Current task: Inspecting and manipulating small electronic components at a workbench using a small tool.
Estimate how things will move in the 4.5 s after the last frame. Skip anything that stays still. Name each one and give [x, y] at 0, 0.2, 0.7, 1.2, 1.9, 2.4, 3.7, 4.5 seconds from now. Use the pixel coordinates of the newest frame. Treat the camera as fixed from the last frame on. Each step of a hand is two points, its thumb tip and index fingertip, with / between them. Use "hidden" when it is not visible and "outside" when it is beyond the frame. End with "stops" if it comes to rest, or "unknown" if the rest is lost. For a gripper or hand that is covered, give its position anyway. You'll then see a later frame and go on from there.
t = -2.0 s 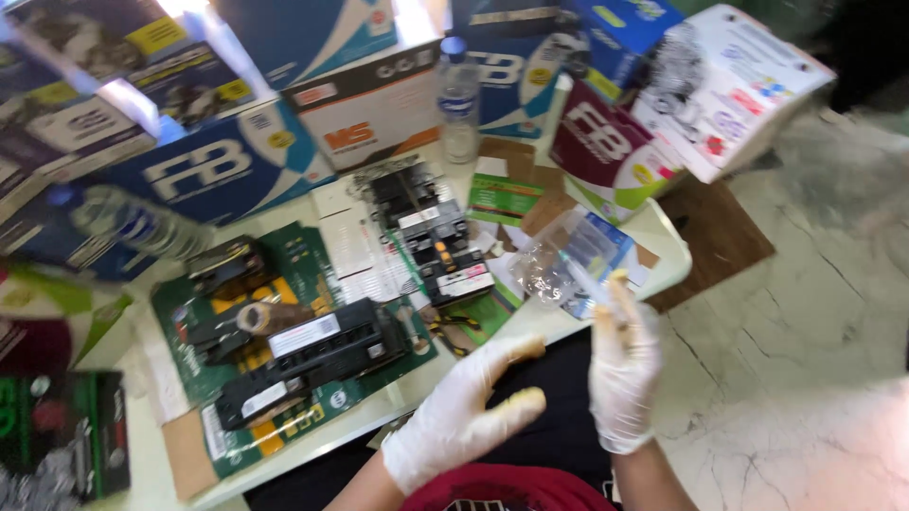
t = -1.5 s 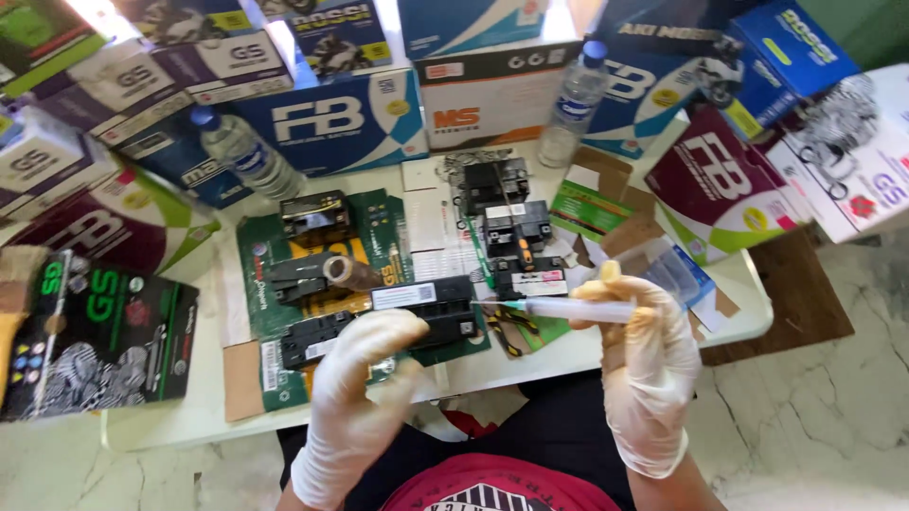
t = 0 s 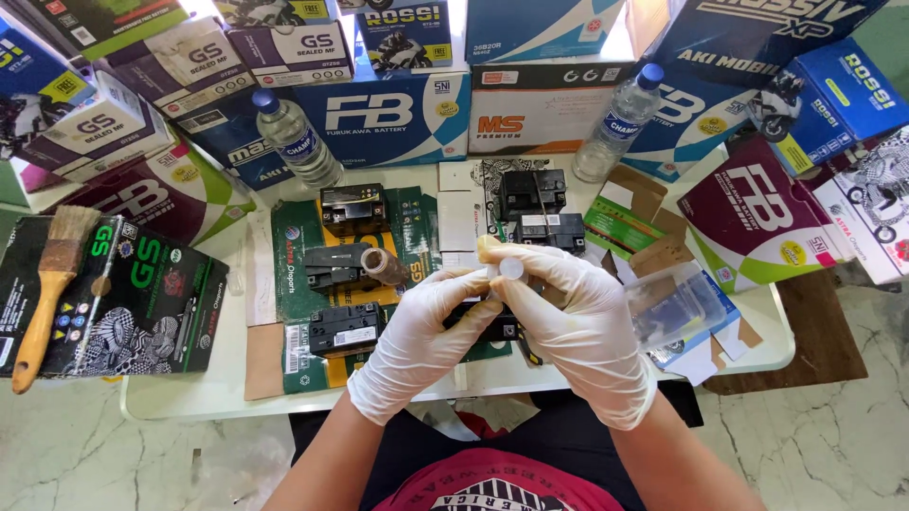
left hand: [500, 304]/[509, 277] [499, 303]/[509, 276] [497, 302]/[501, 289] [500, 301]/[505, 279] [499, 303]/[505, 280] [501, 303]/[504, 292] [506, 288]/[509, 250] [517, 298]/[522, 274]
right hand: [501, 281]/[488, 250] [501, 279]/[484, 250] [499, 283]/[482, 256] [503, 277]/[484, 249] [502, 274]/[484, 249] [504, 274]/[490, 243] [510, 264]/[494, 244] [527, 275]/[513, 248]

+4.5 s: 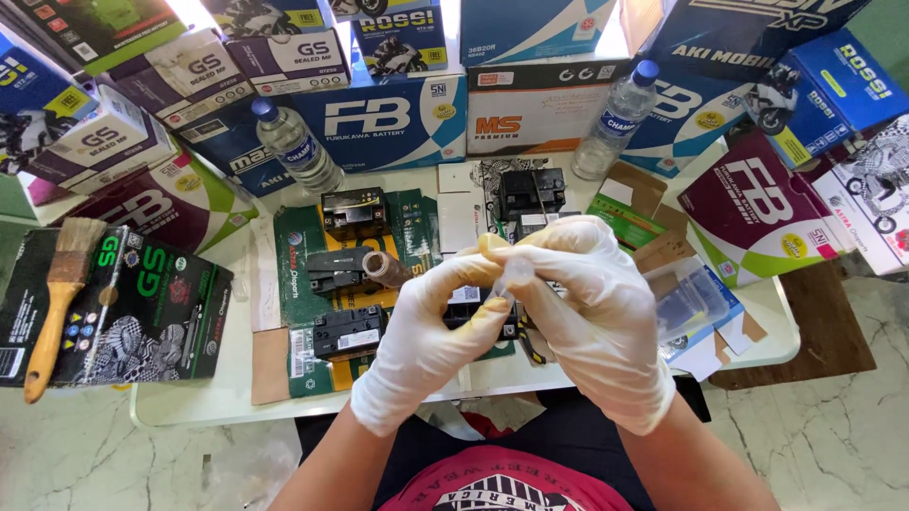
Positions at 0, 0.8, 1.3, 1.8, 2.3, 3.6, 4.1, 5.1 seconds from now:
clear plastic syringe with needle: [513, 275] [655, 398] [647, 368] [642, 371] [636, 369] [561, 326] [519, 303] [479, 284]
left hand: [507, 297]/[511, 273] [653, 387]/[674, 375] [632, 371]/[641, 340] [652, 392]/[652, 353] [648, 376]/[648, 352] [422, 335]/[423, 296] [454, 321]/[458, 282] [481, 306]/[488, 299]
right hand: [513, 273]/[499, 246] [652, 435]/[657, 360] [623, 381]/[647, 345] [623, 376]/[643, 350] [633, 368]/[647, 353] [605, 336]/[588, 306] [528, 307]/[528, 277] [468, 285]/[460, 267]

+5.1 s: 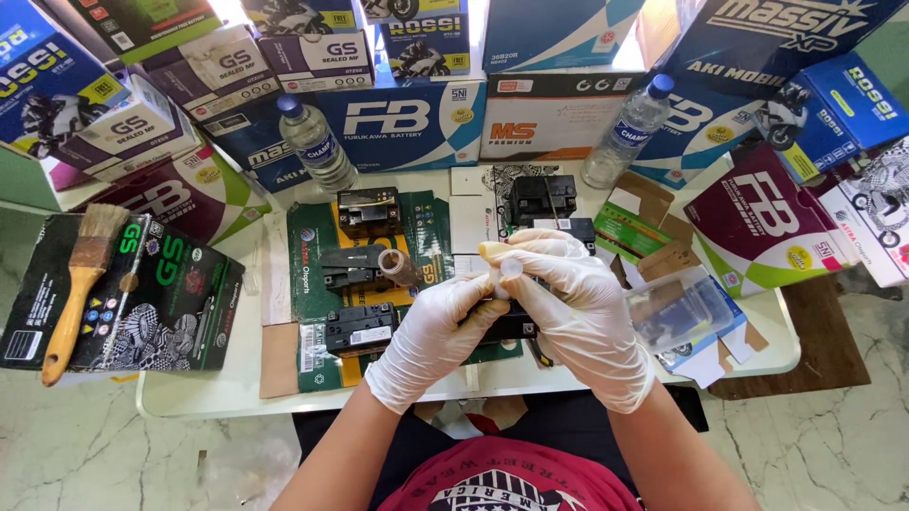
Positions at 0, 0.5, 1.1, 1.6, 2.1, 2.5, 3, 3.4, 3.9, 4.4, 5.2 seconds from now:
clear plastic syringe with needle: [507, 275] [509, 275] [508, 273] [511, 271] [519, 260] [517, 265] [519, 270] [521, 271] [522, 268] [525, 267] [533, 265]
left hand: [505, 298]/[513, 291] [513, 295]/[517, 290] [511, 295]/[517, 294] [512, 297]/[517, 297] [513, 293]/[518, 274] [516, 283]/[520, 248] [520, 283]/[526, 274] [520, 286]/[527, 276] [520, 288]/[520, 275] [519, 289]/[521, 271] [525, 293]/[532, 266]
right hand: [500, 274]/[493, 257] [498, 274]/[496, 253] [502, 272]/[501, 246] [509, 265]/[501, 248] [509, 261]/[501, 238] [501, 266]/[495, 244] [519, 273]/[501, 255] [519, 274]/[502, 245] [522, 273]/[505, 244] [521, 268]/[505, 247] [535, 259]/[520, 239]

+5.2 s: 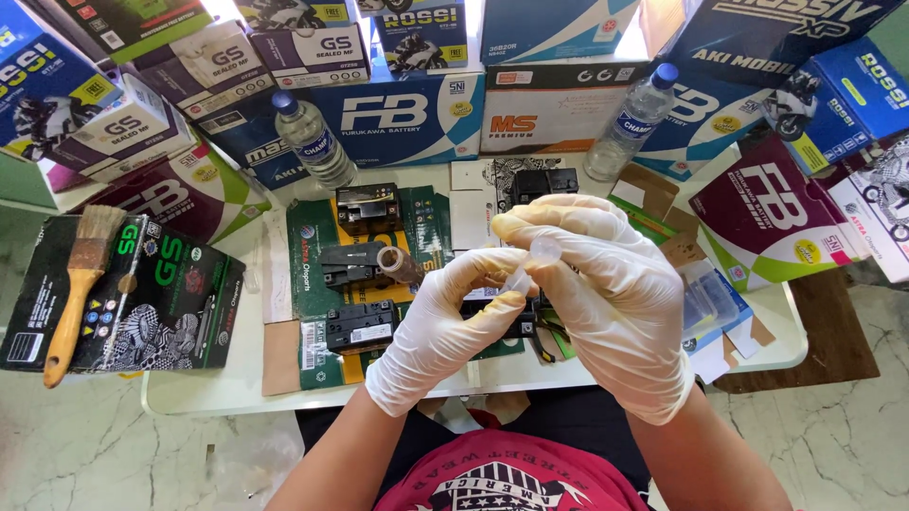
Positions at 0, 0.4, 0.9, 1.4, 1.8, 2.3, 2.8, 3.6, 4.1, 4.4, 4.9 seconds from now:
clear plastic syringe with needle: [531, 265] [543, 265] [516, 301] [641, 381] [654, 369] [659, 368] [656, 363] stops
left hand: [524, 293]/[531, 265] [529, 295]/[535, 288] [532, 296]/[540, 283] [641, 363]/[662, 372] [640, 358]/[649, 331] [660, 406]/[673, 339] [673, 398]/[672, 349] [678, 389]/[673, 349] [670, 382]/[666, 350] [664, 378]/[659, 349] [663, 378]/[661, 347]
right hand: [533, 261]/[517, 240] [549, 261]/[530, 237] [676, 375]/[657, 240] [626, 452]/[668, 330] [609, 395]/[668, 340] [618, 387]/[657, 347] [627, 384]/[653, 350] [638, 372]/[657, 346] [640, 369]/[655, 346] [640, 368]/[651, 346] [641, 364]/[660, 345]

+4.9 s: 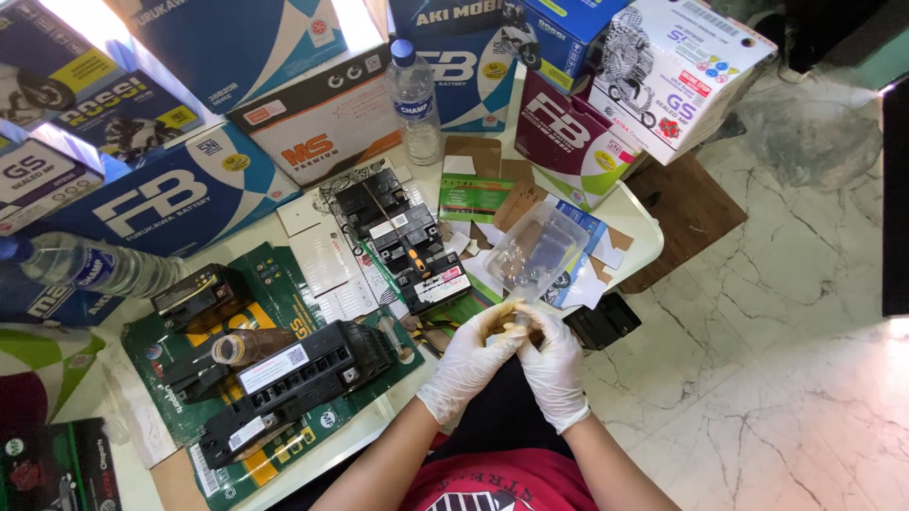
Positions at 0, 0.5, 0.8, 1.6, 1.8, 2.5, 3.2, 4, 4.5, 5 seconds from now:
clear plastic syringe with needle: [520, 321] [512, 324] [389, 331] [259, 338] [259, 341] [250, 356] [248, 372] stops
left hand: [532, 333]/[524, 302] [487, 337]/[492, 302] [368, 368]/[358, 326] [272, 362]/[283, 319] [276, 364]/[282, 324] [280, 379]/[274, 344] [275, 386]/[274, 346] [292, 380]/[285, 358] [287, 383]/[286, 354] [291, 382]/[286, 350]
right hand: [509, 329]/[516, 305] [512, 338]/[518, 292] [392, 369]/[388, 281] [253, 346]/[233, 330] [246, 351]/[223, 325] [231, 380]/[200, 346] [229, 388]/[201, 367] [211, 401]/[191, 376] stops

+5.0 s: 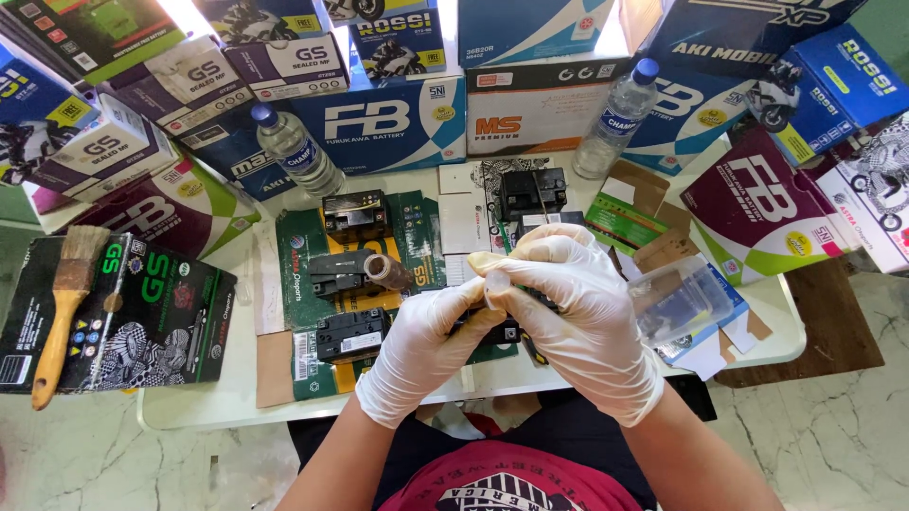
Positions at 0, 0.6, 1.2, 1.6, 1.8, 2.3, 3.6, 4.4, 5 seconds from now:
clear plastic syringe with needle: [497, 287] [501, 286] [503, 286] [500, 287] [500, 290] [502, 289] [556, 339] [659, 386] [642, 356]
left hand: [500, 311]/[504, 283] [501, 313]/[509, 278] [493, 319]/[508, 269] [505, 304]/[508, 265] [504, 305]/[507, 269] [507, 307]/[507, 269] [541, 345]/[549, 303] [652, 378]/[674, 368] [632, 360]/[641, 331]
right hand: [492, 290]/[487, 264] [499, 290]/[496, 265] [503, 284]/[499, 267] [497, 285]/[491, 272] [496, 289]/[491, 267] [499, 289]/[497, 268] [589, 388]/[609, 288] [648, 431]/[659, 338] [618, 368]/[643, 331]

